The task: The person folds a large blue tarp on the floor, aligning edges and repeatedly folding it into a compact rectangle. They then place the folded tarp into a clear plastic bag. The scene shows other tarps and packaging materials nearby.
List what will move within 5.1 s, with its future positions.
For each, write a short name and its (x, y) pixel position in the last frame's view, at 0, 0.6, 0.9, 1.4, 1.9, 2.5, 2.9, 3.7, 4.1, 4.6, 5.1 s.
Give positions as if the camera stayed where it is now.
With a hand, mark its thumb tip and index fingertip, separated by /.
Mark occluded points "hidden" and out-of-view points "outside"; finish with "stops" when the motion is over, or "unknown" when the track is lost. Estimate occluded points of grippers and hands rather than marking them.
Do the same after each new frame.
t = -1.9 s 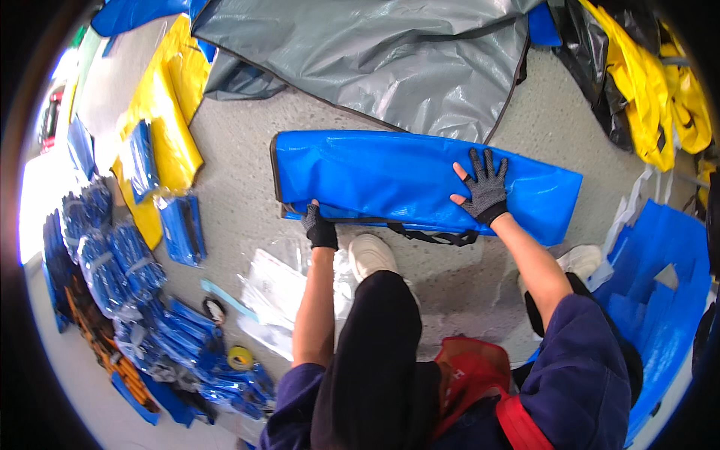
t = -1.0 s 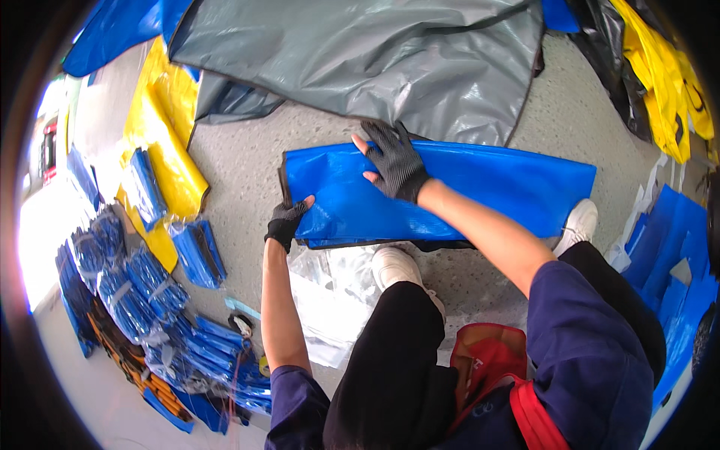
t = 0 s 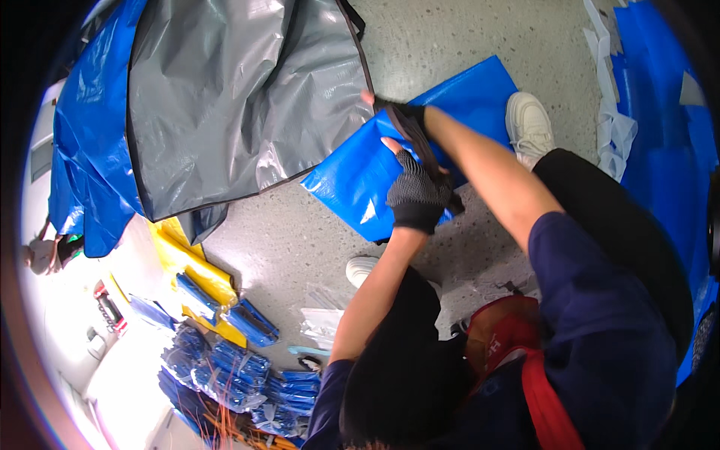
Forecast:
blue tarp with black trim: (405, 152) (403, 165) (415, 158) (412, 165) (413, 165) (418, 164) (384, 200) (379, 204) (309, 250) (355, 215) (331, 252)
left hand: (437, 172)/(377, 147) (323, 174)/(320, 179) (332, 177)/(318, 175) (346, 184)/(316, 183) (347, 191)/(315, 182) (427, 184)/(382, 162) (428, 162)/(396, 144) (332, 204)/(331, 206) (386, 269)/(369, 251) (379, 228)/(343, 225) (321, 297)/(324, 289)
right hand: (358, 110)/(369, 136) (352, 206)/(346, 171) (376, 162)/(374, 138) (398, 185)/(406, 155) (404, 189)/(411, 160) (478, 125)/(505, 89) (413, 226)/(420, 180) (390, 214)/(383, 169) (324, 238)/(330, 201) (366, 208)/(367, 184) (333, 223)/(329, 199)

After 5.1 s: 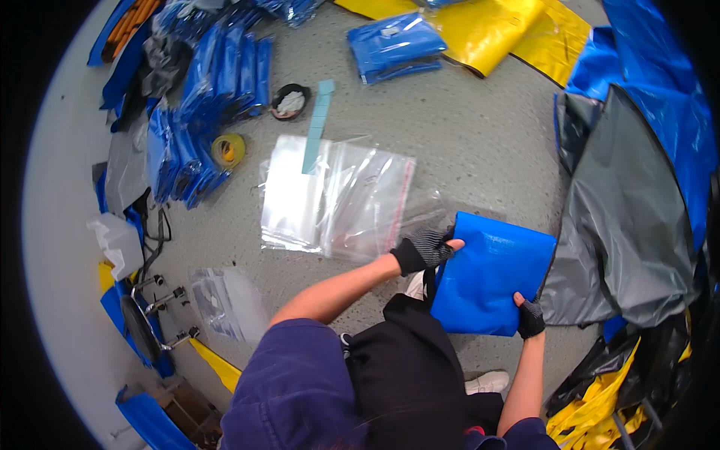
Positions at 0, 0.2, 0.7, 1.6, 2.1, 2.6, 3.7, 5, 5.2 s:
blue tarp with black trim: (493, 273) (495, 279) (498, 284) (517, 329) (506, 323) (504, 323) (491, 314) (528, 336) (518, 327)
clear plastic bag: (425, 211) (425, 211) (425, 211) (425, 211) (433, 231) (452, 217) (438, 223) (341, 258) (277, 265)
left hand: (455, 238)/(447, 228) (311, 120)/(300, 112) (360, 208)/(360, 185) (405, 251)/(408, 226) (417, 259)/(422, 236) (439, 255)/(450, 231) (432, 270)/(437, 254) (270, 289)/(279, 283) (247, 307)/(249, 298)
right hand: (518, 294)/(519, 277) (522, 296)/(522, 278) (524, 300)/(522, 287) (533, 351)/(534, 336) (525, 345)/(524, 331) (532, 339)/(530, 323) (518, 321)/(513, 312) (531, 340)/(532, 327) (531, 341)/(538, 326)

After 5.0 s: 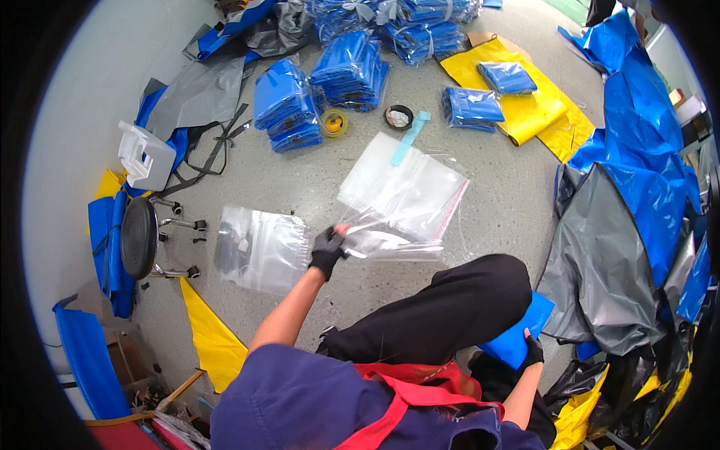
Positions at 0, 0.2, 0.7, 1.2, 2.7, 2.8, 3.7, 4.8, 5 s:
blue tarp with black trim: (522, 328) (517, 314) (513, 309) (496, 292) (493, 295) (492, 295) (611, 295) (505, 288) (501, 287)
clear plastic bag: (394, 234) (317, 236) (271, 167) (270, 191) (360, 55) (361, 57) (500, 111) (480, 200) (482, 203)
left hand: (342, 229)/(346, 231) (284, 256)/(286, 250) (230, 199)/(239, 190) (251, 213)/(257, 206) (337, 68)/(348, 59) (338, 68)/(350, 59) (492, 148)/(519, 149) (484, 244)/(494, 230) (484, 242)/(494, 231)
right hand: (527, 326)/(524, 325) (531, 319)/(531, 318) (537, 319)/(542, 314) (525, 307)/(532, 300) (504, 319)/(507, 320) (504, 318)/(507, 320) (613, 347)/(618, 343) (530, 298)/(523, 299) (525, 295)/(518, 297)

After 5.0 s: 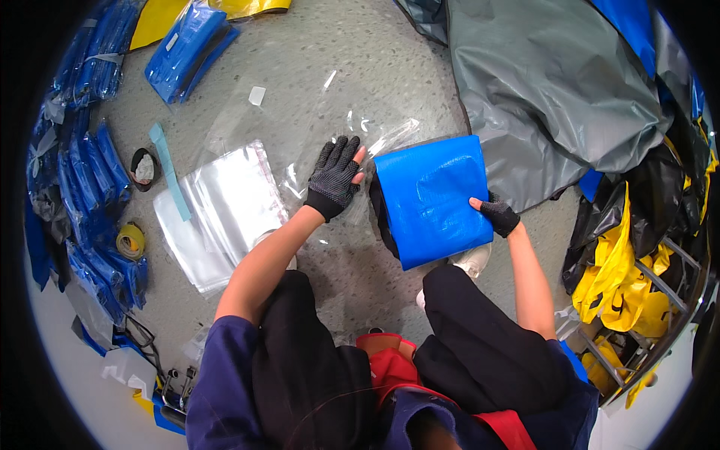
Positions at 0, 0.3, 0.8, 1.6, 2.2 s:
blue tarp with black trim: (432, 201) (435, 205) (395, 209) (374, 224) (371, 228)
clear plastic bag: (315, 126) (314, 131) (317, 129) (306, 143) (313, 148)
left hand: (361, 174)/(363, 147) (360, 174)/(361, 147) (356, 182)/(358, 156) (359, 160)/(354, 162) (376, 174)/(368, 161)
right hand: (473, 200)/(466, 190) (476, 198)/(466, 187) (427, 198)/(423, 180) (383, 165)/(377, 167) (395, 166)/(386, 161)

